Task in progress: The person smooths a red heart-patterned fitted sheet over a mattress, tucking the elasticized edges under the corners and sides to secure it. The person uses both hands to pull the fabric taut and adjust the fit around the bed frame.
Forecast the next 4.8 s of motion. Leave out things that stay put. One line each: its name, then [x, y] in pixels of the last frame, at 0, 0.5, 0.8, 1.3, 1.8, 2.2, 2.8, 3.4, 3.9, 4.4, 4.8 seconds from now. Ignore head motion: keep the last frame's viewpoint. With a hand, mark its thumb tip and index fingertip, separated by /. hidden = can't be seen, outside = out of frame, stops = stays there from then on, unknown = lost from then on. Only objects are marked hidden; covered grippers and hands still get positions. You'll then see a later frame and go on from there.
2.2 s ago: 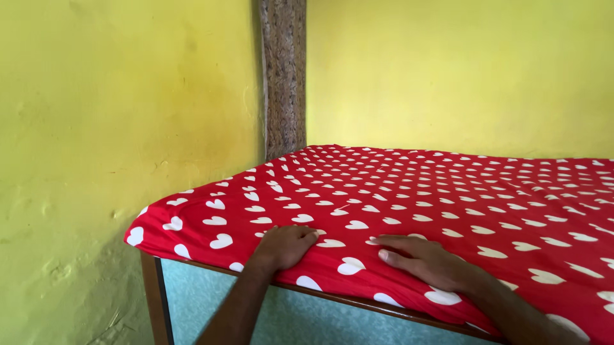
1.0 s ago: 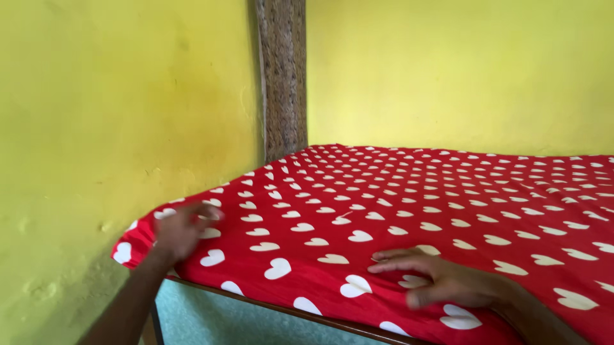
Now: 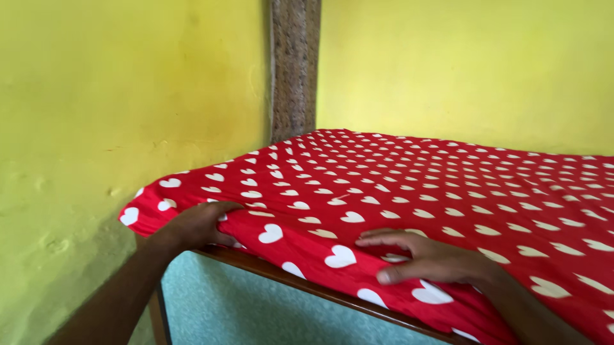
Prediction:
red sheet with white hearts: [427, 192] [448, 190] [449, 189] [455, 192] [474, 199] [474, 199] [474, 199] [474, 199] [474, 199] [474, 199] [498, 201]
left hand: [234, 244]/[242, 205] [194, 225]/[194, 200] [164, 221]/[177, 189] [172, 225]/[175, 196] [396, 230]/[389, 228] [391, 230]/[382, 219] [470, 245]/[462, 232] [490, 256]/[472, 238] [501, 257]/[479, 239] [502, 260]/[476, 241] [499, 256]/[474, 236]
right hand: [379, 276]/[356, 243] [391, 248]/[384, 246] [394, 243]/[388, 244] [400, 243]/[392, 246] [433, 217]/[433, 221] [444, 254]/[448, 248] [496, 261]/[487, 249] [523, 263]/[515, 252] [534, 267]/[520, 252] [534, 270]/[520, 254] [548, 280]/[535, 265]

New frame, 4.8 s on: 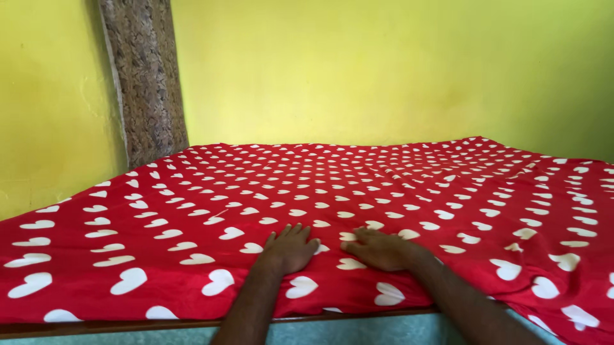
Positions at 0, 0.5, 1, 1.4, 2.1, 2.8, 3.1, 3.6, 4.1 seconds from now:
red sheet with white hearts: [321, 194] [354, 202] [404, 197] [410, 200] [373, 198] [374, 203] [365, 205] [359, 206] [356, 199]
left hand: [319, 239]/[307, 226] [308, 247]/[299, 238] [417, 244]/[396, 243] [411, 241]/[381, 236] [404, 235]/[383, 239] [366, 286]/[346, 255] [357, 305]/[339, 253] [335, 236]/[329, 215] [331, 260]/[335, 249]
right hand: [352, 249]/[350, 239] [461, 252]/[456, 241] [452, 240]/[443, 228] [447, 241]/[438, 228] [441, 238]/[444, 236] [399, 286]/[391, 261] [397, 260]/[400, 256] [383, 276]/[381, 251] [372, 251]/[377, 226]

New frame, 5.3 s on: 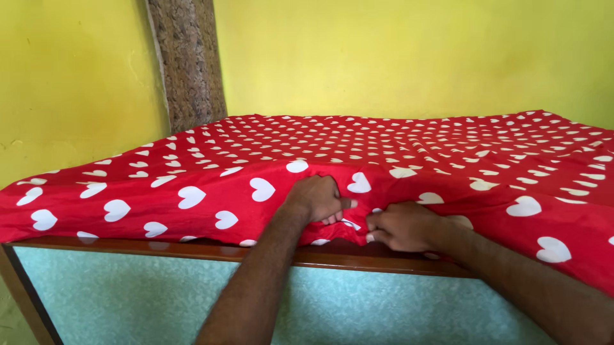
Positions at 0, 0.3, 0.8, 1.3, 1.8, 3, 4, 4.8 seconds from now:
red sheet with white hearts: [355, 161] [354, 166] [362, 160] [375, 164] [403, 158] [478, 158] [477, 163] [471, 168]
left hand: [353, 210]/[335, 221] [303, 217]/[293, 227] [285, 238]/[272, 230] [353, 214]/[354, 166] [378, 227]/[353, 186] [481, 185]/[430, 178] [482, 242]/[487, 185] [471, 230]/[468, 186]
right hand: [372, 239]/[379, 237] [366, 230]/[384, 241] [367, 226]/[382, 235] [379, 253]/[385, 254] [439, 234]/[453, 188] outside [548, 255]/[546, 241] [542, 252]/[551, 245]

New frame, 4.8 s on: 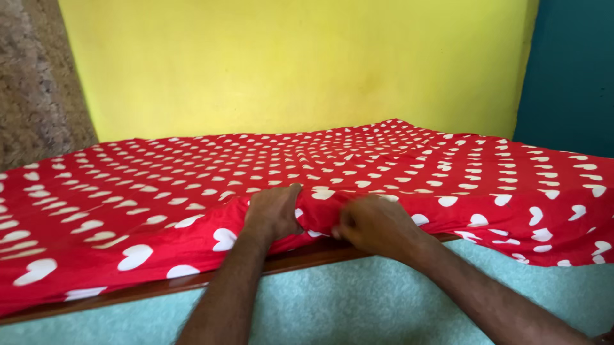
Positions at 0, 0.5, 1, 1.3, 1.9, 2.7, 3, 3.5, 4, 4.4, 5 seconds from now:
red sheet with white hearts: [283, 179] [271, 180] [258, 175] [255, 174] [232, 171] [232, 171] [232, 171] [232, 171] [230, 173] [246, 170] [248, 169]
left hand: [301, 228]/[298, 192] [282, 228]/[293, 212] [263, 187]/[271, 208] [267, 188]/[277, 208] [266, 200]/[269, 206] [246, 190]/[244, 193] [242, 200]/[237, 201] [250, 195]/[255, 186] [198, 212]/[176, 207] [199, 224]/[179, 202] [185, 196]/[181, 199]
right hand: [342, 235]/[352, 228] [321, 226]/[325, 219] [312, 215]/[320, 214] [314, 216]/[322, 216] [320, 203]/[335, 217] [323, 203]/[336, 214] [322, 202]/[335, 215] [321, 202]/[335, 213] [315, 217]/[324, 192] [313, 191]/[323, 183] [315, 194]/[322, 186]

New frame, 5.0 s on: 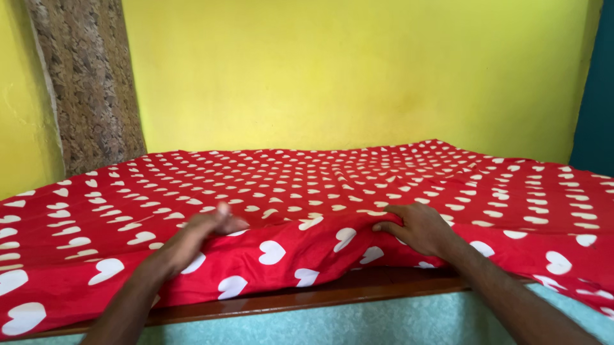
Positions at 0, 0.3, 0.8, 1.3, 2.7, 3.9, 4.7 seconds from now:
red sheet with white hearts: [305, 196] [307, 199] [317, 201] [318, 200] [305, 196] [304, 198] [294, 196]
left hand: [237, 223]/[232, 223] [361, 283]/[353, 286] [401, 279]/[396, 284] [390, 268]/[397, 281] [330, 194]/[340, 215] [318, 173]/[322, 196] [251, 268]/[236, 231]
right hand: [376, 226]/[381, 215] [376, 226]/[384, 220] [378, 231]/[388, 220] [378, 232]/[390, 219] [375, 231]/[390, 224] [377, 230]/[391, 221] [383, 229]/[389, 208]

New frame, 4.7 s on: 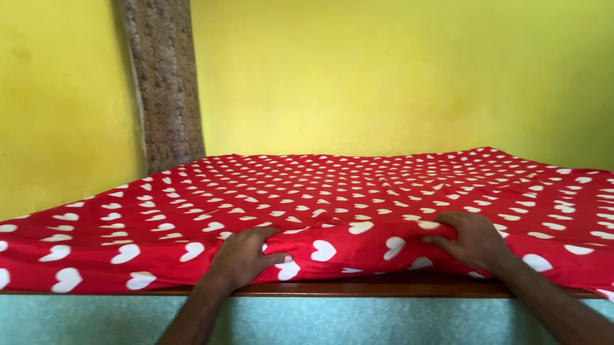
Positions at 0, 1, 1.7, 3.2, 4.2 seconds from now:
red sheet with white hearts: [338, 201] [267, 222] [288, 222] [368, 222] [421, 233]
left hand: [292, 266]/[280, 230] [223, 291]/[225, 242] [128, 304]/[122, 246] [324, 224]/[313, 233] [440, 292]/[427, 272]
right hand: [425, 243]/[432, 222] [269, 282]/[277, 238] [281, 270]/[293, 226] [421, 268]/[432, 253] [438, 277]/[445, 277]

